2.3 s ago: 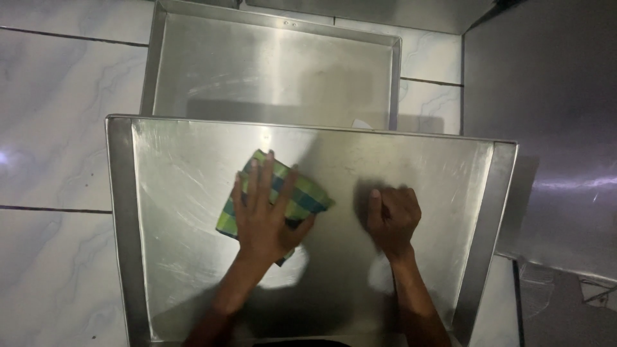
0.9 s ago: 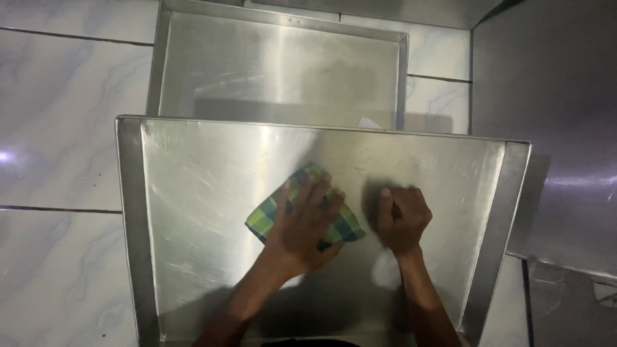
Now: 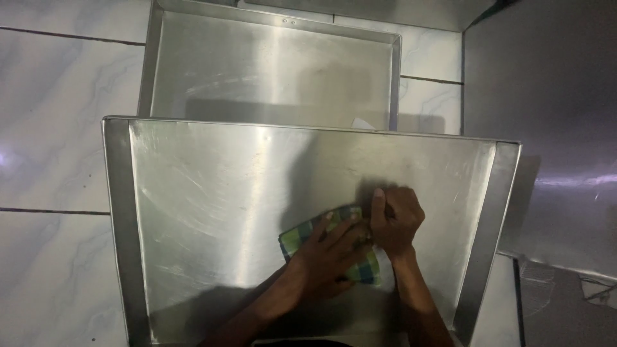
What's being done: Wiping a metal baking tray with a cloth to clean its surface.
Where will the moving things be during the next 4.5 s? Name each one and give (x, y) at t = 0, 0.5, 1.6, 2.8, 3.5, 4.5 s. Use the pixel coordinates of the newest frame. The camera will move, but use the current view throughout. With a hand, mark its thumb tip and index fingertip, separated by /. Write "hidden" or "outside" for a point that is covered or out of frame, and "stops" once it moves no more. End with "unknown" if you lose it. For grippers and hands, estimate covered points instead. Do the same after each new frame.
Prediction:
green and blue checked cloth: (330, 249) (311, 223) (217, 186) (187, 183) (290, 173) (318, 173)
left hand: (352, 284)/(371, 242) (343, 249)/(348, 204) (263, 177)/(230, 141) (233, 163)/(188, 135) (323, 175)/(311, 153) (348, 172)/(345, 145)
right hand: (380, 190)/(380, 205) (379, 185)/(376, 210) (372, 186)/(370, 208) (366, 188)/(367, 208) (366, 190)/(367, 212) (385, 194)/(380, 220)

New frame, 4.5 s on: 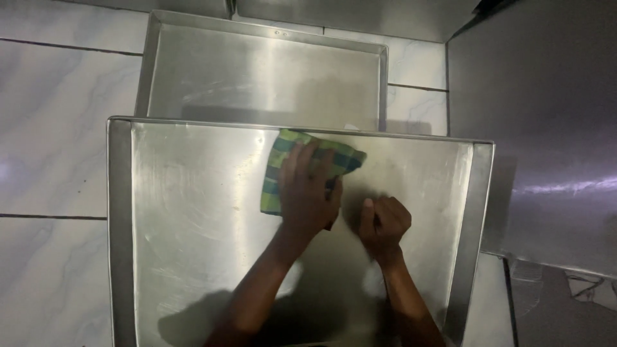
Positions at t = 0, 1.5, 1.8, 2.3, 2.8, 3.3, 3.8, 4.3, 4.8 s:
green and blue checked cloth: (308, 177) (182, 175) (230, 185) (315, 197) (319, 199) (319, 200) (378, 177) (426, 184) (437, 200)
left hand: (339, 176)/(334, 149) (209, 172)/(194, 138) (263, 187)/(255, 155) (359, 216)/(362, 201) (263, 177)/(273, 186) (262, 179)/(273, 183) (268, 183)/(279, 181) stops
right hand: (374, 196)/(370, 221) (363, 193)/(360, 217) (363, 197)/(361, 223) (367, 200)/(362, 217) (320, 220)/(327, 200) (301, 220)/(297, 188) (374, 174)/(381, 152) (425, 177)/(448, 162) (428, 190)/(466, 192)

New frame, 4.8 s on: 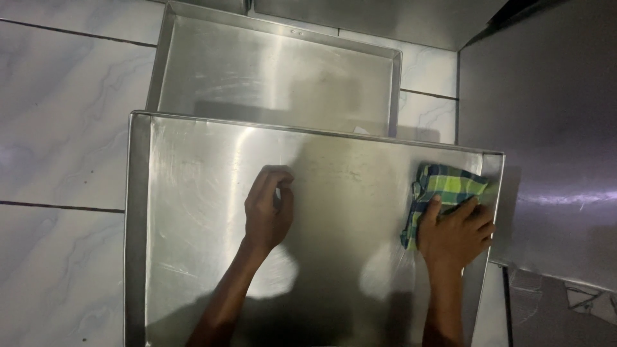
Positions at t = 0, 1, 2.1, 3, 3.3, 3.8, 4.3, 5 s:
green and blue checked cloth: (445, 206) (446, 190) (362, 206) (342, 241) (348, 218) (356, 184) (348, 202) (341, 223)
right hand: (438, 196)/(475, 200) (419, 184)/(458, 161) (328, 236)/(337, 195) (312, 264)/(331, 228) (325, 239)/(333, 205) (329, 199)/(342, 164) (309, 217)/(332, 187) (294, 241)/(335, 202)

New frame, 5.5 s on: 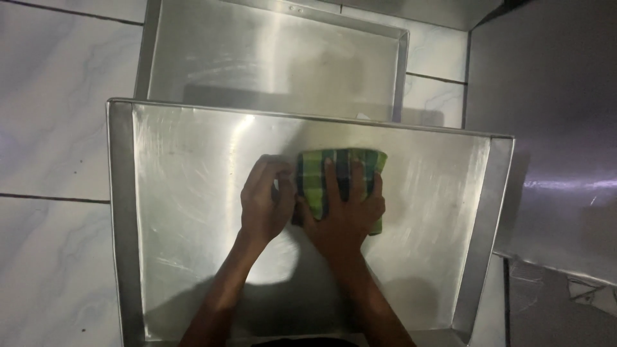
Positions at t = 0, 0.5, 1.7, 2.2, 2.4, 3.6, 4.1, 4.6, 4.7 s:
green and blue checked cloth: (339, 191) (341, 172) (341, 184) (331, 225) (329, 226) (346, 186) (358, 235) (373, 234) (379, 227)
right hand: (298, 197)/(326, 162) (305, 175)/(327, 142) (308, 195)/(323, 157) (297, 246)/(316, 203) (294, 245)/(315, 205) (310, 194)/(332, 157) (325, 244)/(350, 210) (340, 241)/(367, 208) (345, 234)/(373, 203)

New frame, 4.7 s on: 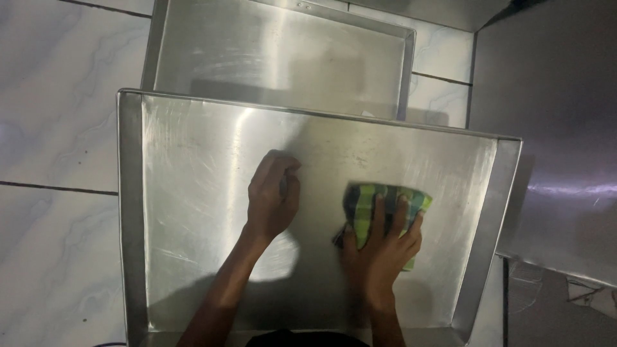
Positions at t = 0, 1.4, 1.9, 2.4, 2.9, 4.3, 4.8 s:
green and blue checked cloth: (384, 224) (318, 203) (349, 206) (432, 216) (447, 224) (451, 168) (363, 159)
left hand: (290, 176)/(298, 166) (285, 171)/(295, 159) (284, 171)/(296, 161) (284, 175)/(294, 162) (253, 180)/(260, 178) (257, 175)/(264, 177) (257, 173)/(264, 175)
right hand: (349, 230)/(379, 200) (285, 230)/(289, 201) (319, 228)/(327, 190) (401, 224)/(427, 196) (417, 227)/(445, 201) (445, 155)/(470, 148) (337, 152)/(366, 133)

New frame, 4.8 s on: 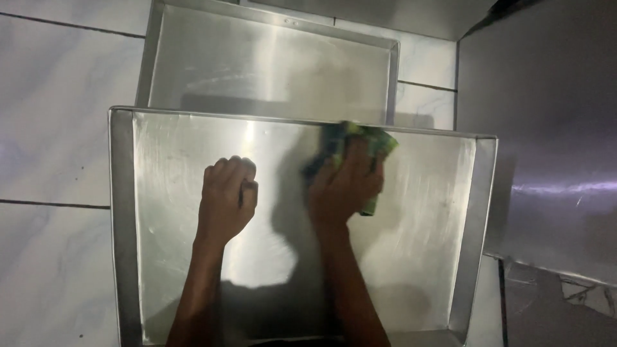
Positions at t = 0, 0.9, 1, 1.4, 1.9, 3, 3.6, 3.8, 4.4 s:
green and blue checked cloth: (351, 164) (452, 172) (454, 176) (453, 175) (359, 168) (270, 169) (265, 163) (242, 161) (175, 156)
left hand: (248, 180)/(254, 182) (246, 178)/(253, 183) (249, 179)/(254, 184) (253, 179)/(258, 184) (254, 177)/(259, 182) (262, 181)/(265, 175) (299, 167)/(282, 130) (274, 158)/(258, 127) (185, 140)/(142, 126)
right hand: (325, 157)/(352, 139) (435, 167)/(459, 146) (438, 169)/(464, 148) (437, 166)/(462, 148) (337, 162)/(363, 137) (341, 187)/(339, 181) (332, 186)/(323, 184) (331, 184)/(322, 183) (327, 183)/(318, 184)

